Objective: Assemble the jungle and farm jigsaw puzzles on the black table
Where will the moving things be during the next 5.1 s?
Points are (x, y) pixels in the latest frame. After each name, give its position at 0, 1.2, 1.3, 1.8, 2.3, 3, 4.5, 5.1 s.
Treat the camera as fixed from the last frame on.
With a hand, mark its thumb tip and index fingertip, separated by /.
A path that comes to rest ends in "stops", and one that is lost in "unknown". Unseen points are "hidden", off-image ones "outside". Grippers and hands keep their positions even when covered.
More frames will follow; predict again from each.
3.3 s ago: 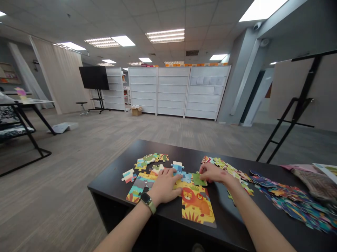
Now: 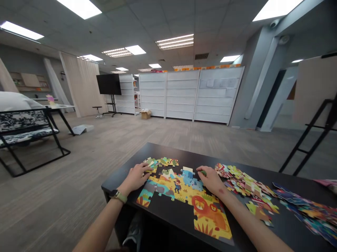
orange and yellow puzzle piece: hidden hidden hidden hidden hidden (153, 163) (160, 167) (158, 171)
left hand: (148, 173)/(153, 170) (160, 162)/(161, 158) (159, 160)/(160, 158) (171, 173)/(170, 172) (157, 161)/(156, 159) (154, 167)/(153, 159) (159, 164)/(162, 164) (161, 171)/(163, 171)

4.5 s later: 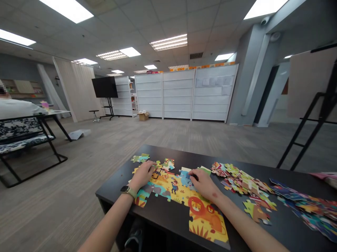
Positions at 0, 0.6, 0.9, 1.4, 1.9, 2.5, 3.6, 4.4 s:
left hand: (154, 167)/(158, 166) (157, 174)/(159, 173) (157, 175)/(159, 175) (155, 177)/(158, 180) (151, 185)/(159, 176) (156, 177)/(160, 176) (146, 182)/(157, 179) (135, 160)/(135, 151)

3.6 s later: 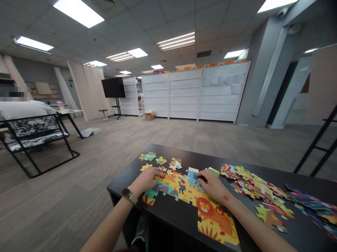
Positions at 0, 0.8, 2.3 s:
left hand: (154, 179)/(165, 177) (143, 158)/(143, 149) (163, 160)/(164, 157)

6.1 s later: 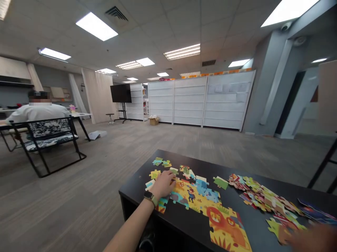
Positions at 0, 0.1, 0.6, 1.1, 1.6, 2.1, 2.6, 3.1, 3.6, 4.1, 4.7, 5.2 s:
red, green and yellow patterned puzzle piece: hidden hidden hidden hidden hidden hidden hidden (192, 169) (193, 173) (197, 170) (206, 170) (206, 170)
left hand: (175, 181)/(178, 177) (175, 182)/(177, 177) (155, 175)/(155, 173) (155, 173)/(157, 171) (157, 174)/(158, 171) (182, 174)/(185, 168) (178, 175)/(179, 169) (179, 176)/(182, 171) (182, 180)/(185, 178) (185, 186)/(185, 178) (183, 184)/(184, 181) (187, 188)/(187, 178)

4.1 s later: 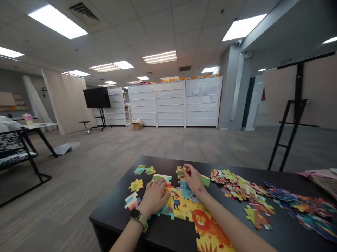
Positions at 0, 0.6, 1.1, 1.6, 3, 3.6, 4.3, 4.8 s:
blue, green and cream puzzle piece: (140, 169) (140, 169) (140, 169) (142, 168) (171, 182) (173, 175) (176, 181) (175, 180)
red, green and yellow patterned puzzle piece: (181, 172) (189, 170) stops
left hand: (169, 191)/(169, 183) (166, 190)/(168, 186) (171, 193)/(170, 182) (144, 173)/(143, 171) (169, 184)/(168, 177) (173, 177)/(169, 175) (164, 178)/(167, 172) (171, 187)/(174, 177)
right hand: (186, 170)/(185, 166) (206, 166)/(201, 165) (196, 178)/(196, 176) (197, 177)/(196, 176) (194, 178)/(190, 177) (185, 180)/(179, 173) (184, 180)/(179, 172) (181, 183)/(180, 177)

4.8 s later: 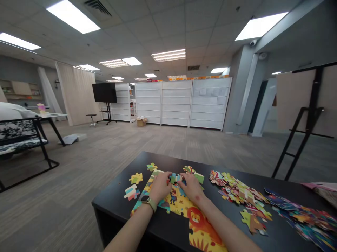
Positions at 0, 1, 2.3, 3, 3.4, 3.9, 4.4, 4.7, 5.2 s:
blue, green and cream puzzle piece: (174, 178) (176, 176) (206, 191) (205, 199) (198, 185) (202, 179) (203, 184) (191, 176) (195, 182)
left hand: (169, 183)/(173, 174) (171, 175)/(175, 171) (172, 185)/(177, 179) (173, 186)/(178, 182) (188, 198)/(195, 197) (207, 213)/(210, 210) (197, 187)/(197, 182) (189, 178)/(185, 178) (182, 185)/(187, 177)
right hand: (179, 181)/(179, 175) (184, 173)/(181, 170) (209, 187)/(208, 186) (208, 199)/(211, 196) (199, 189)/(201, 182) (211, 183)/(207, 173) (216, 183)/(211, 177) (202, 178)/(198, 173) (199, 183)/(196, 177)

